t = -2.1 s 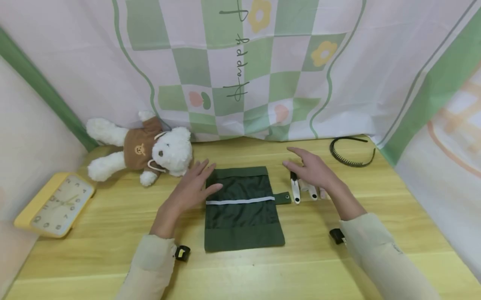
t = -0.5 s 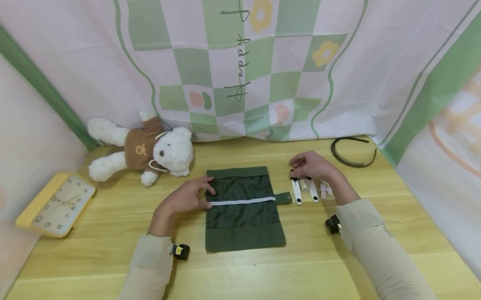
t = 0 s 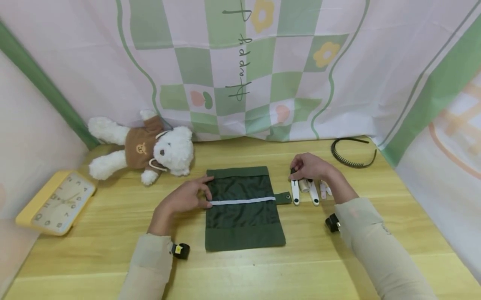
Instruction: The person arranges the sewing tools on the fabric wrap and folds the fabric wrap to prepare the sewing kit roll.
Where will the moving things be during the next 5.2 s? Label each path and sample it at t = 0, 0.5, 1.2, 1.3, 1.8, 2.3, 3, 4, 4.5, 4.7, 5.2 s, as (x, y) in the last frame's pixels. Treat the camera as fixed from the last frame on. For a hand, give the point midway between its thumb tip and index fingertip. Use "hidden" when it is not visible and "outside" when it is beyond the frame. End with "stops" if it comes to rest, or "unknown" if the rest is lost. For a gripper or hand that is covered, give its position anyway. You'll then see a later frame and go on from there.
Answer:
white thread snips with black cap: (295, 187) (295, 175) (281, 173) (279, 173) (266, 172) (255, 173) (240, 173) (222, 179) (218, 182) (216, 183) (216, 186)
right hand: (299, 173) (299, 158) (288, 155) (286, 154) (276, 154) (266, 154) (252, 155) (235, 161) (231, 165) (229, 166) (227, 169)

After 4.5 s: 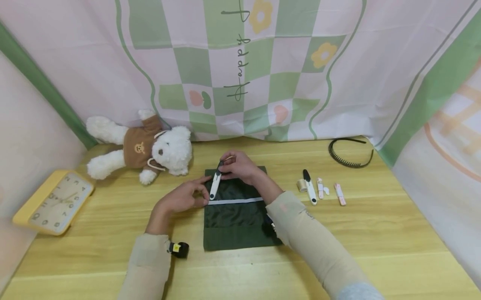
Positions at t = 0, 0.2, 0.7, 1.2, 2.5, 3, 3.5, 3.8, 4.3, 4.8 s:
white thread snips with black cap: (216, 182) (215, 182) (215, 185) (215, 190) (213, 199) (213, 203) stops
left hand: (217, 202) (217, 202) (217, 201) (218, 202) (218, 201) (218, 201) (219, 201) (219, 195) (224, 189) (231, 191)
right hand: (229, 165) (228, 166) (225, 169) (226, 174) (226, 182) (226, 185) (225, 183) (227, 179) (242, 171) (259, 167)

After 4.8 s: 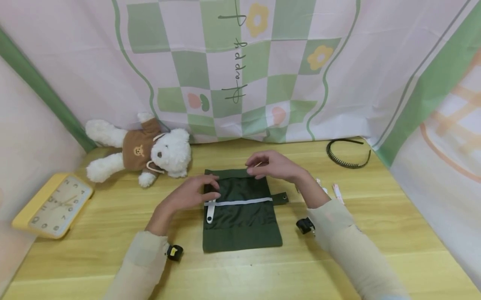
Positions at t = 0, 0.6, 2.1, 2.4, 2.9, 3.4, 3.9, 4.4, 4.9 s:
beige thread spool: (300, 186) (300, 186) (300, 186) (300, 186) (301, 186) (299, 184) (290, 175) (271, 172) (261, 174)
left hand: (230, 193) (234, 199) (231, 205) stops
right hand: (257, 168) (273, 170) (304, 173) (306, 176) (307, 183) (307, 184) (297, 176) (279, 173) (270, 174)

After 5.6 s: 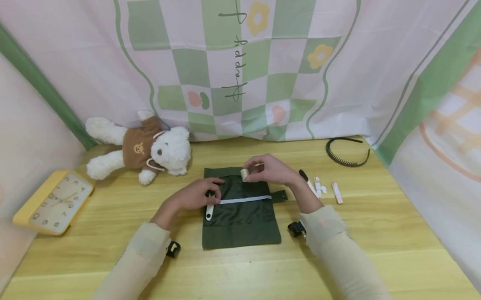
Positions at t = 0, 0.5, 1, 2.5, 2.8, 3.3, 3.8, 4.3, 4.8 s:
beige thread spool: (245, 174) (231, 176) (223, 178) (223, 188) (224, 190) (222, 192) (223, 193) (223, 196) (222, 200)
right hand: (254, 175) (240, 176) (233, 178) (234, 189) (234, 189) (234, 192) stops

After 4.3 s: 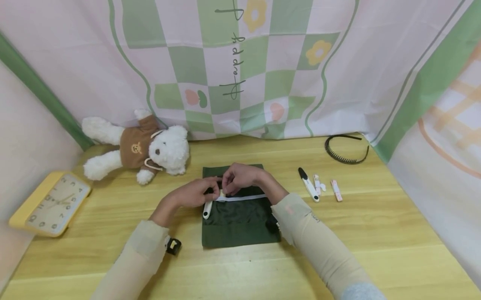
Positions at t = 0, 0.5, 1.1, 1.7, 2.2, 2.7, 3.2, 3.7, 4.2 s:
left hand: (226, 196) (227, 197) (228, 197) (231, 194) (240, 190) (240, 190) (242, 194) stops
right hand: (234, 191) (233, 194) (233, 195) (239, 183) (261, 171) (278, 166) (290, 165) (300, 166) (306, 168)

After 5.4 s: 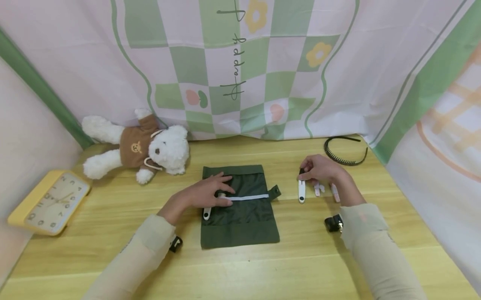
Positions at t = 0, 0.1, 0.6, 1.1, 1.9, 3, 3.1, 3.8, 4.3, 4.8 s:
white thread snips with black cap: (302, 186) (302, 186) (296, 179) (291, 179) (276, 171) (249, 172) (249, 172) (238, 177) (235, 181) (235, 187)
right hand: (309, 174) (309, 174) (303, 165) (297, 162) (284, 152) (259, 154) (258, 155) (249, 159) (244, 164) (242, 170)

